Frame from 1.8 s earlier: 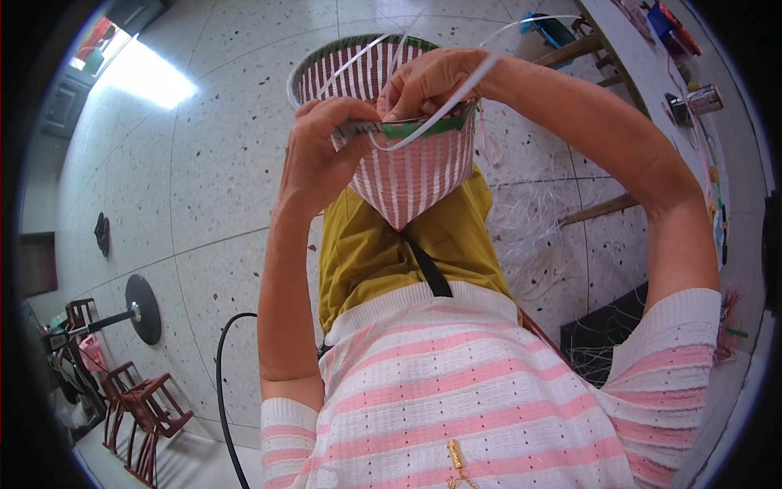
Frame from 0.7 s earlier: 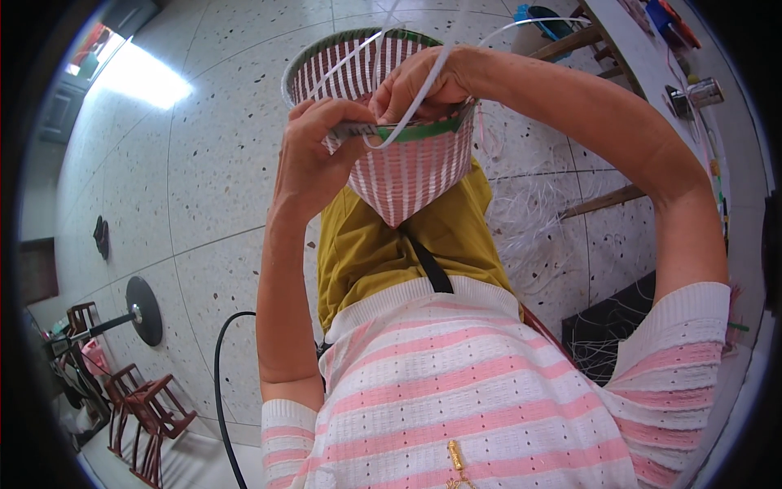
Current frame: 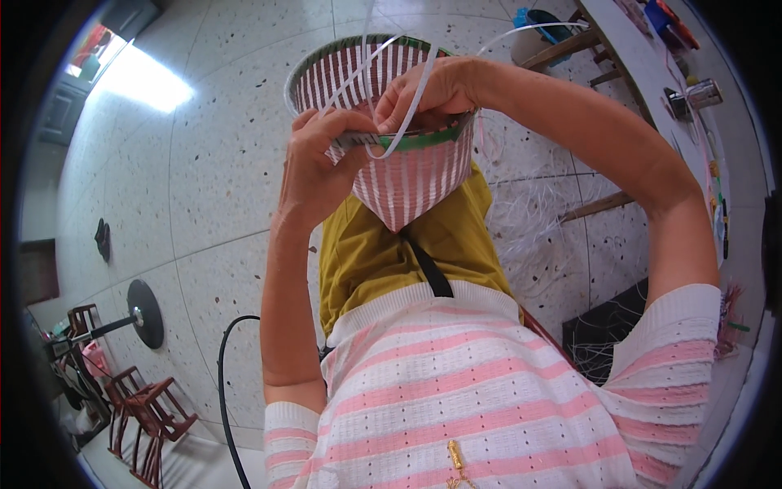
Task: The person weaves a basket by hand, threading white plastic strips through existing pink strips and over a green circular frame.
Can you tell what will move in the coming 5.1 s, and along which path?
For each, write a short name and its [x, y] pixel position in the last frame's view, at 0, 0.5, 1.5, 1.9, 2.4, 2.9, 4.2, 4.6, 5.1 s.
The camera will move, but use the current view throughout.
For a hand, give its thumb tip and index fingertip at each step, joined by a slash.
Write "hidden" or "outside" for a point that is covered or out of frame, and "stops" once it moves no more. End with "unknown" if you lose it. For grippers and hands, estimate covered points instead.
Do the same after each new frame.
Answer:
pink and white woven basket: [386, 130] [373, 122] [378, 116] [375, 119] [367, 118] [368, 120] [368, 122] [370, 116] [374, 115]
white plastic weaving strip: [418, 98] [439, 146] [479, 221] [434, 267] [462, 164] [426, 222] [498, 199] [470, 192] [492, 134]
left hand: [371, 152]/[369, 130] [369, 158]/[368, 140] [383, 152]/[382, 144] [390, 175]/[382, 158] [384, 213]/[385, 198] [381, 228]/[381, 214] [382, 230]/[373, 220] [383, 217]/[374, 204] [383, 195]/[373, 176]
right hand: [367, 134]/[378, 140] [400, 169]/[396, 156] [586, 362]/[589, 363] [612, 213]/[608, 205] [420, 162]/[396, 162] [378, 179]/[372, 172] [384, 216]/[378, 208] [384, 204]/[384, 198] [389, 173]/[391, 166]

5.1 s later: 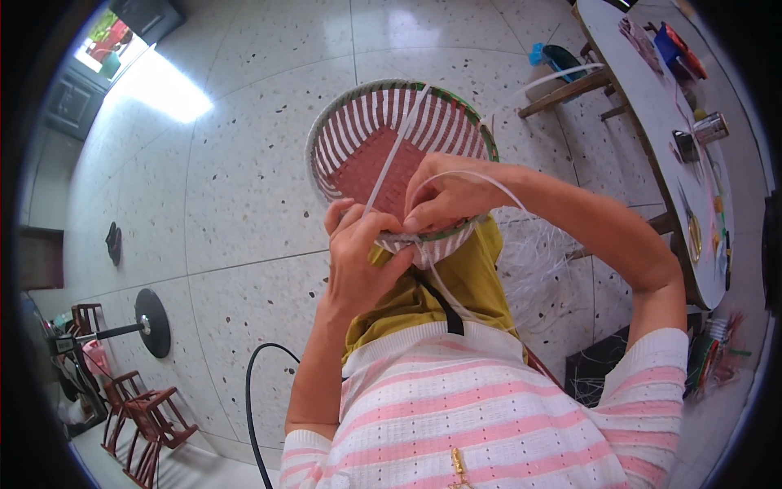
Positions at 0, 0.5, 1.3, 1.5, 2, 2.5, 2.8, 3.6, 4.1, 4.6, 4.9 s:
white plastic weaving strip: [511, 196] [430, 227] [471, 270] [539, 267] [589, 278] [564, 270] [527, 230] [485, 211] [483, 206] [466, 190] [481, 209]
left hand: [406, 248]/[399, 232] [414, 227]/[408, 209] [420, 201]/[400, 197] [427, 186]/[402, 181] [412, 205]/[414, 185] [416, 224]/[416, 206] [411, 227]/[419, 208] [398, 227]/[413, 208] [400, 225]/[409, 209] [408, 218]/[407, 205] [405, 214]/[410, 195]
right hand: [415, 230]/[415, 220] [433, 265]/[445, 262] [563, 364]/[551, 372] [727, 388]/[709, 398] [746, 262]/[756, 230] [482, 140]/[470, 135] [427, 178]/[420, 172] [416, 208]/[410, 203] [414, 212]/[411, 210] [430, 202]/[436, 195] [446, 223]/[441, 214]

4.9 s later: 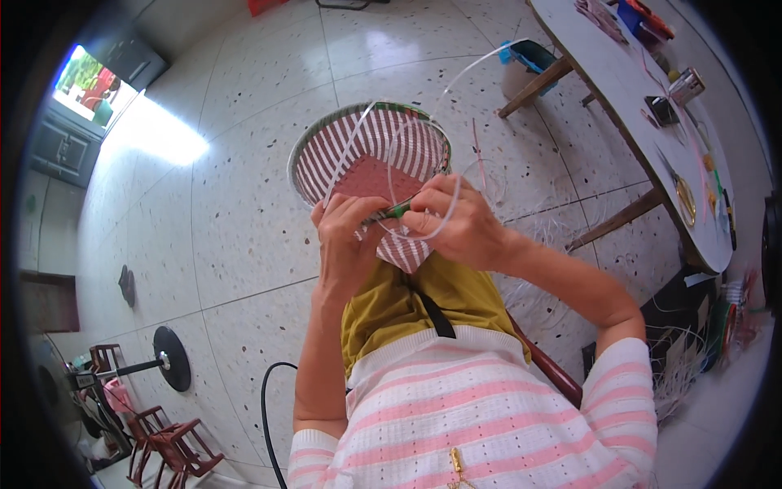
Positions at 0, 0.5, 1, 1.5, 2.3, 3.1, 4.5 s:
pink and white woven basket: [373, 178] [375, 184] [377, 179] [380, 179] [372, 193] [372, 199] [374, 202]
white plastic weaving strip: [450, 210] [444, 274] [558, 258] outside [356, 242] [368, 260] [384, 282]
left hand: [382, 226]/[384, 209] [382, 216]/[381, 203] [406, 194]/[406, 188] [420, 220]/[406, 210] [411, 273]/[380, 253] [410, 288]/[379, 275] [405, 299]/[377, 283]
right hand: [418, 228]/[412, 221] [512, 365]/[510, 369] unknown

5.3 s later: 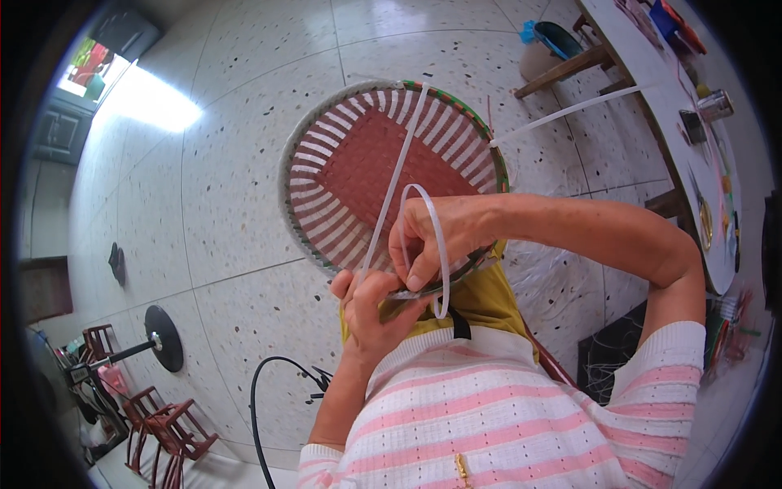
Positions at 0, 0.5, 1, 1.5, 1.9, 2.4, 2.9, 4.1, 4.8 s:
pink and white woven basket: [393, 188] [392, 182] [388, 168] [386, 166] [393, 168] [398, 175] [393, 178] [398, 177] [406, 176]
white plastic weaving strip: [440, 242] [426, 228] [413, 167] [518, 292] [576, 291] [593, 214] [513, 209] [500, 211] [479, 161]
left hand: [429, 295]/[394, 278] [428, 283]/[396, 271] [422, 232]/[397, 210] [432, 208]/[398, 185] [434, 211]/[415, 192] [419, 228]/[413, 220] [422, 261]/[414, 243] [416, 253]/[412, 241] [420, 244]/[413, 233]
right hand: [415, 292]/[414, 286] [416, 281]/[416, 272] [434, 237]/[432, 230] [672, 355]/[645, 354] [735, 381]/[718, 369] [691, 81]/[666, 55] [466, 130]/[450, 139] [426, 238]/[423, 228] [422, 226]/[434, 223]

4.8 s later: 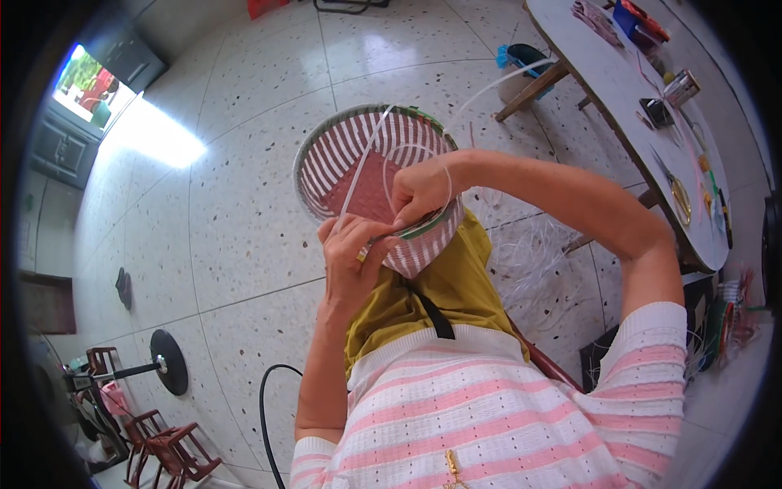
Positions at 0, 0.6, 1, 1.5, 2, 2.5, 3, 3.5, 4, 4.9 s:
white plastic weaving strip: [445, 171] [396, 194] [430, 265] [499, 246] [367, 152] [383, 237] [389, 239] [383, 232] [380, 208] [474, 260]
left hand: [397, 242]/[390, 233] [396, 229]/[389, 231] [397, 222]/[389, 224] [409, 235]/[401, 228] [418, 253]/[400, 246] [414, 265]/[387, 247] [419, 272]/[386, 255] [413, 265]/[389, 248] [406, 248]/[397, 237] [411, 236]/[401, 221]
right hand: [400, 230]/[412, 228] [414, 241]/[409, 229] [498, 292]/[496, 290] [692, 179]/[654, 164] [360, 51]/[344, 54] [396, 240]/[394, 238] [395, 255]/[389, 253] [395, 244]/[397, 248] [417, 235]/[410, 222] [641, 280]/[614, 283]

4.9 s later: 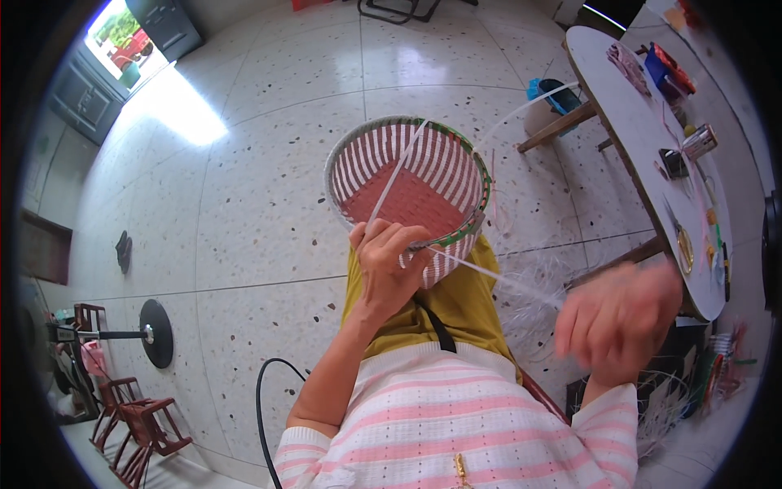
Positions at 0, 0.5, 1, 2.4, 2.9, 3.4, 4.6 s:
pink and white woven basket: [409, 197] [399, 197] [398, 200] [402, 214] [402, 217] [409, 220] [407, 205]
white plastic weaving strip: [501, 279] [462, 292] [473, 303] [377, 346] [370, 340] [370, 336] [429, 289]
left hand: [429, 251]/[422, 235] [402, 271]/[396, 250] [375, 281]/[356, 260] [332, 236]/[332, 214] [335, 235]/[336, 213] [335, 204]/[330, 218] [367, 261]/[366, 239]
right hand: [641, 310]/[619, 311] [494, 151]/[477, 149] [432, 282]/[431, 267] [384, 280]/[374, 261] [377, 284]/[366, 267] [375, 290]/[367, 274] [418, 233]/[408, 225]

